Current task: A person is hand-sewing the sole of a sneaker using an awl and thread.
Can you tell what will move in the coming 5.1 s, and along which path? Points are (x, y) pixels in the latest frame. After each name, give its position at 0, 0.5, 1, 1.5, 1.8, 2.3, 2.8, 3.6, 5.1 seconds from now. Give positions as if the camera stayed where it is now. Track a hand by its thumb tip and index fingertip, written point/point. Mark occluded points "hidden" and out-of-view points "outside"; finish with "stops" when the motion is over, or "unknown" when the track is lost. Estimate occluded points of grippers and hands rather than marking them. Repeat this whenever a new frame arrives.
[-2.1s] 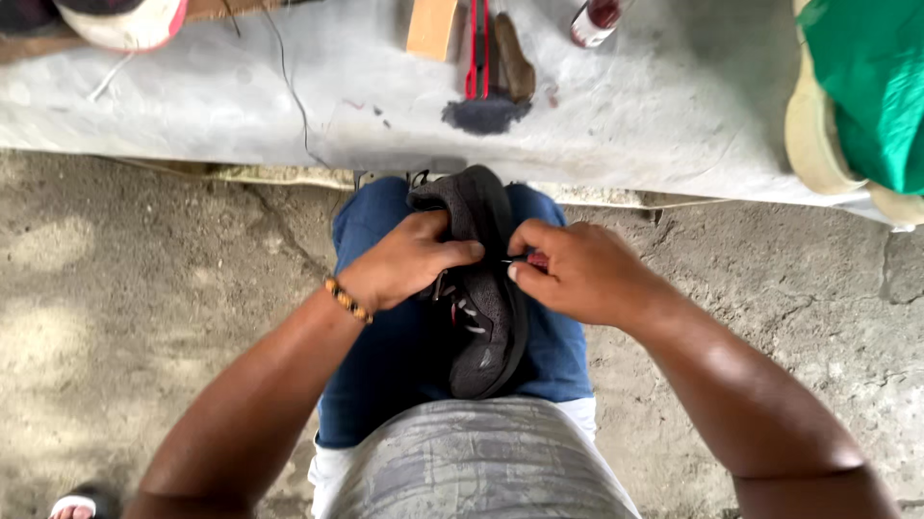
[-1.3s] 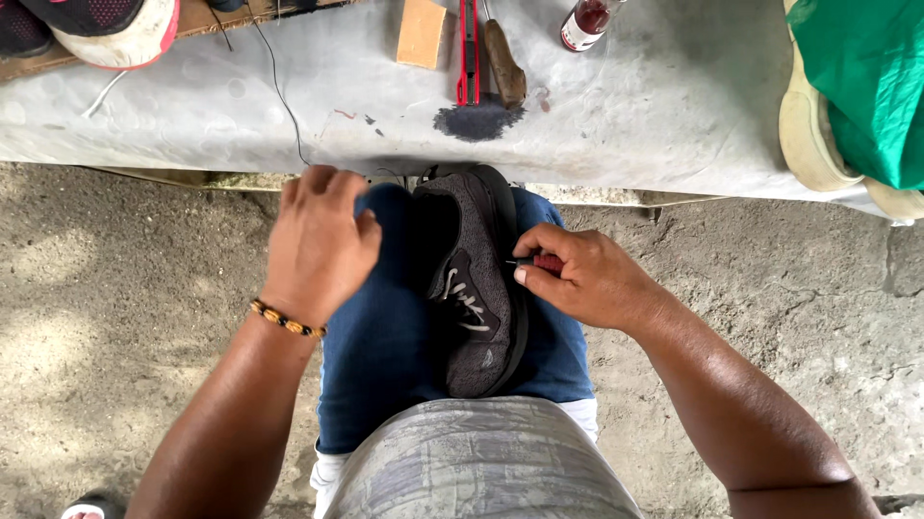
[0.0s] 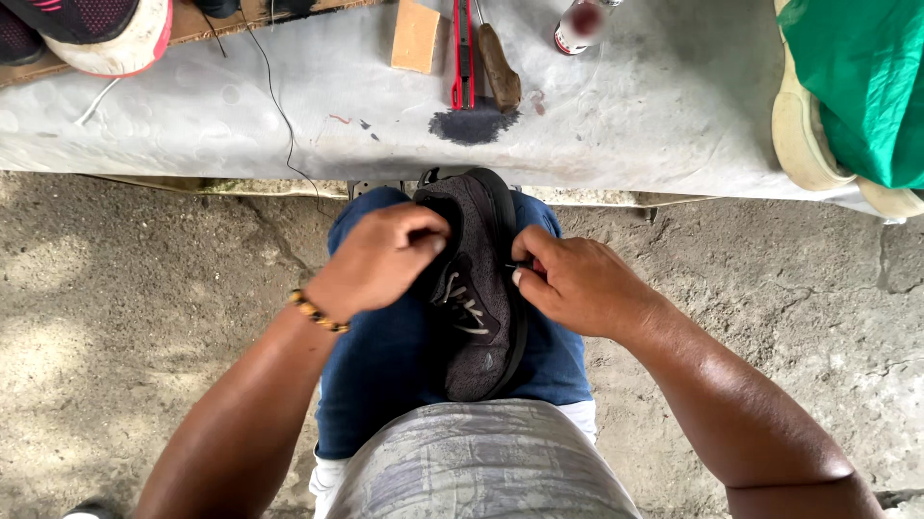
red-handled sewing awl: (530, 267) (531, 268) (559, 245) (604, 245) (542, 267) (545, 264) (562, 235) (642, 267) (580, 267)
long black thread: (312, 182) (312, 186) (315, 185) (315, 183) (316, 184) (309, 186) (330, 186) (340, 188) (352, 182)
left hand: (443, 240)/(448, 236) (452, 269)/(473, 256) (456, 258)/(464, 252) (451, 259)/(448, 260) (427, 250)/(434, 239) (320, 216)/(328, 207) (390, 232)/(396, 221) (419, 258)/(417, 258) (435, 261)/(441, 258)
right hand: (516, 280)/(522, 260) (514, 279)/(518, 260) (512, 273)/(562, 247) (604, 231)/(584, 238) (504, 289)/(525, 256) (522, 277)/(525, 253) (527, 255)/(518, 242) (652, 245)/(620, 242) (548, 269)/(538, 232)

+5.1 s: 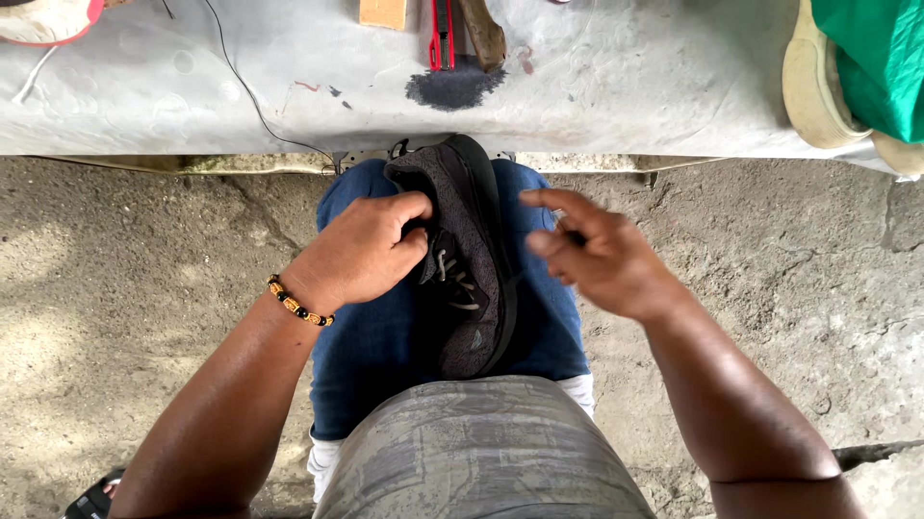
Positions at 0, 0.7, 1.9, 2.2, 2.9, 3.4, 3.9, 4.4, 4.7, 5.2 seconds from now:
red-handled sewing awl: (573, 236) (535, 247) (584, 253) (539, 240) (532, 262) (537, 261) (515, 251) (538, 245) (532, 249) (501, 259)
long black thread: (325, 154) (298, 162) (321, 160) stops
left hand: (420, 236)/(427, 232) (407, 224)/(380, 226) (455, 194)/(437, 225) (486, 233)/(490, 237) (448, 221)/(466, 235) (435, 226)/(453, 235) (443, 226)/(460, 244) (467, 265)/(481, 239) (474, 258)/(484, 230) (476, 261)/(486, 241)
right hand: (539, 240)/(528, 200) (483, 258)/(518, 250) (565, 262)/(571, 258) (517, 253)/(506, 209) (527, 268)/(512, 242) (534, 265)/(511, 247) (508, 255)/(503, 251) (528, 257)/(509, 249) (517, 258)/(510, 252) (489, 257)/(499, 261)

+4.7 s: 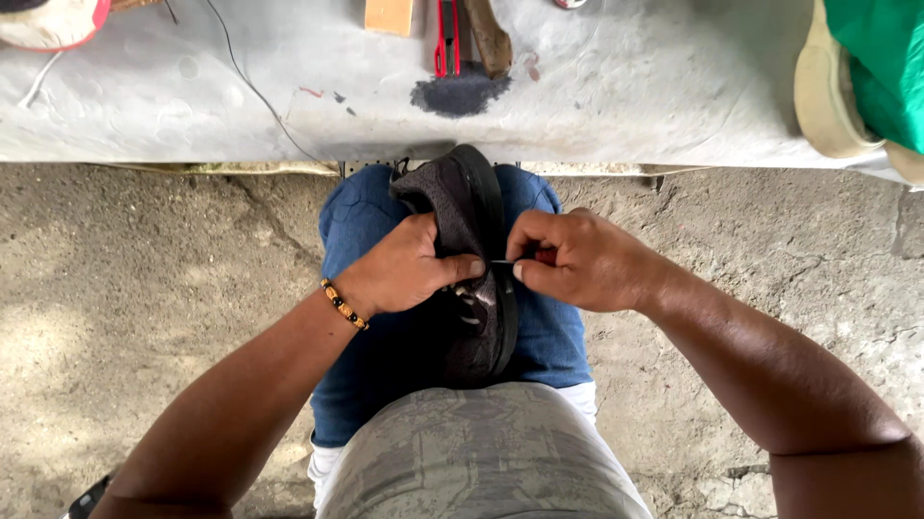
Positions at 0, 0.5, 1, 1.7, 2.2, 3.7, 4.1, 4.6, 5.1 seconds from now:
red-handled sewing awl: (536, 258) (505, 268) (536, 257) stops
long black thread: (318, 161) (318, 161) (318, 161) (297, 148) (287, 145) (300, 148) (303, 163) (312, 167) (314, 163)
left hand: (478, 265)/(488, 237) (480, 268)/(490, 248) (471, 261)/(460, 259) (369, 207)/(367, 184) (311, 182)/(328, 189) (336, 190)/(348, 189) (423, 213)/(445, 202) (438, 248)/(471, 241) (426, 250)/(459, 238)
right hand: (521, 267)/(514, 261) (493, 266)/(503, 270) (522, 269)/(521, 247) (520, 260)/(517, 242) (520, 257)/(517, 240) (523, 261)/(522, 245) (523, 264)/(522, 244) (513, 264)/(516, 245) (507, 264)/(539, 248)

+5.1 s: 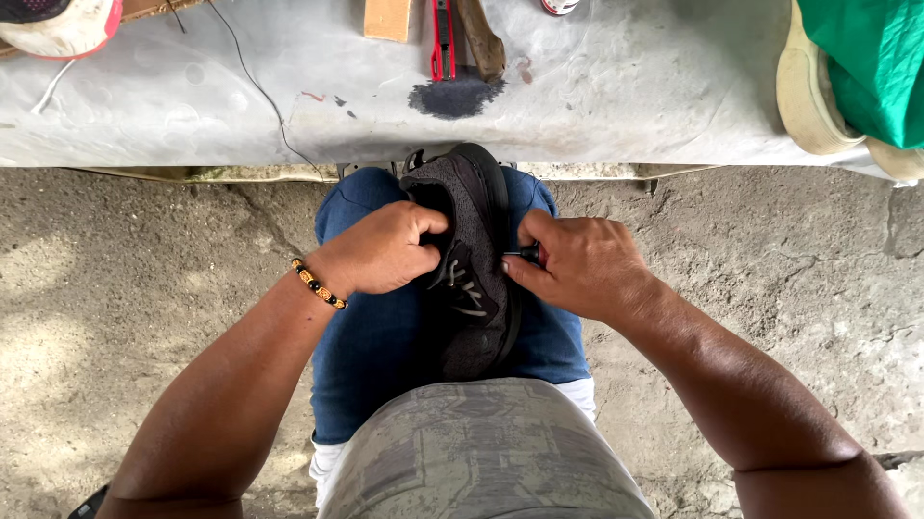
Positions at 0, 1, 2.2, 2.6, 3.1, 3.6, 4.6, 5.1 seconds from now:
red-handled sewing awl: (530, 254) (538, 253) (577, 217) (569, 241) (763, 192) (775, 190) (642, 248) (536, 251)
long black thread: (313, 167) (332, 162) (319, 167) (319, 169) (318, 168) (322, 166) (328, 174) (328, 173)
left hand: (423, 251)/(455, 240) (426, 241)/(430, 230) (375, 220)/(376, 196) (402, 230)/(402, 217) (397, 230)/(400, 223) (389, 222)/(387, 218) (419, 235)/(431, 222) (419, 239)/(398, 237)
right hand: (503, 262)/(533, 246) (497, 283)/(519, 249) (533, 238)/(525, 227) (561, 249)/(539, 255) (815, 161)/(775, 95) (820, 123)/(864, 71) (657, 218)/(642, 248) (490, 274)/(513, 256)

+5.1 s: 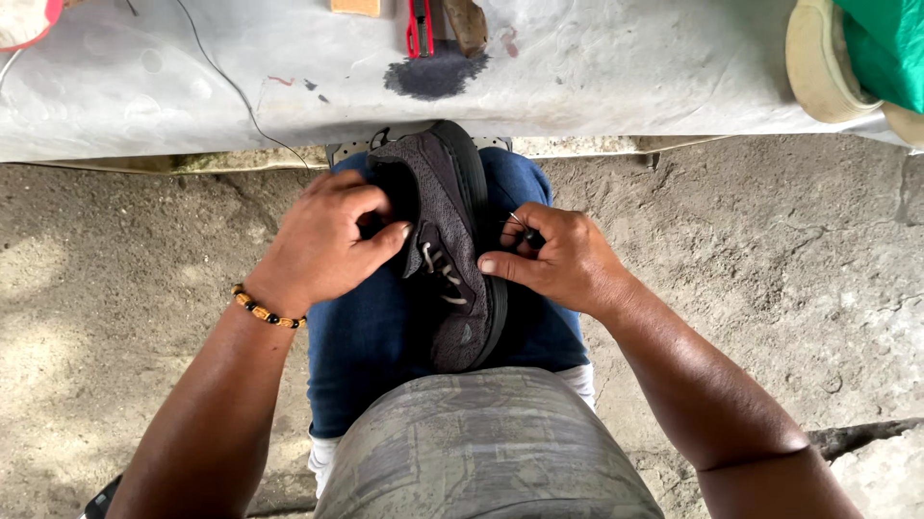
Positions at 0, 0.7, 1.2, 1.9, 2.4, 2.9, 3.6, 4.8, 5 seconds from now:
red-handled sewing awl: (530, 236) (532, 233) (594, 253) (536, 259) (529, 257) (524, 248) (537, 242) (511, 243) (506, 251)
left hand: (407, 227)/(384, 225) (374, 210)/(345, 230) (406, 144)/(437, 186) (434, 210)/(454, 230) (431, 221)/(448, 239) (449, 233)/(460, 246) (467, 256)/(479, 222) (466, 251)/(476, 227) (467, 252)/(478, 230)
right hand: (481, 262)/(505, 242) (488, 259)/(513, 248) (580, 255)/(588, 244) (534, 268)/(514, 244) (523, 260)/(507, 244) (517, 249)/(501, 248) (531, 257)/(507, 243) (501, 253)/(492, 243) (497, 251)/(490, 245)

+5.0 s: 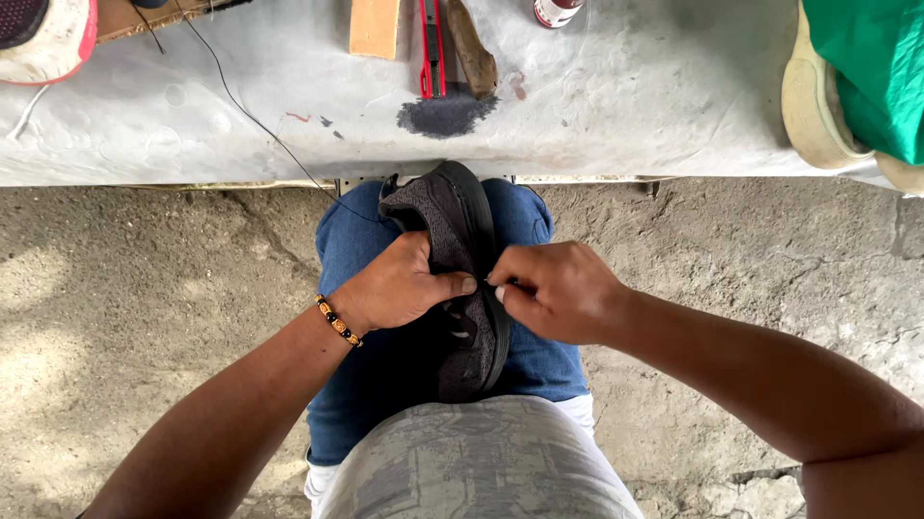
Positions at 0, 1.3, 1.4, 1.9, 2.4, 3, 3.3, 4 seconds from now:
red-handled sewing awl: (511, 285) (532, 277) (530, 273) (526, 270) (515, 279) (525, 273) (538, 269) (580, 260)
long black thread: (318, 185) (338, 172) (344, 171) (346, 175) (348, 175) (349, 175) (349, 174) (338, 181)
left hand: (472, 282)/(483, 261) (373, 245)/(375, 237) (347, 219)/(350, 218) (361, 236)/(370, 242) (432, 266)/(446, 268) (427, 274)/(438, 279) (431, 270)/(435, 278) (433, 264)/(425, 268)
right hand: (502, 285)/(495, 279) (511, 288)/(508, 270) (511, 287)/(508, 268) (504, 282)/(503, 261) (500, 295)/(504, 271) (506, 288)/(513, 263) (500, 282)/(547, 267) (586, 247)/(560, 251)

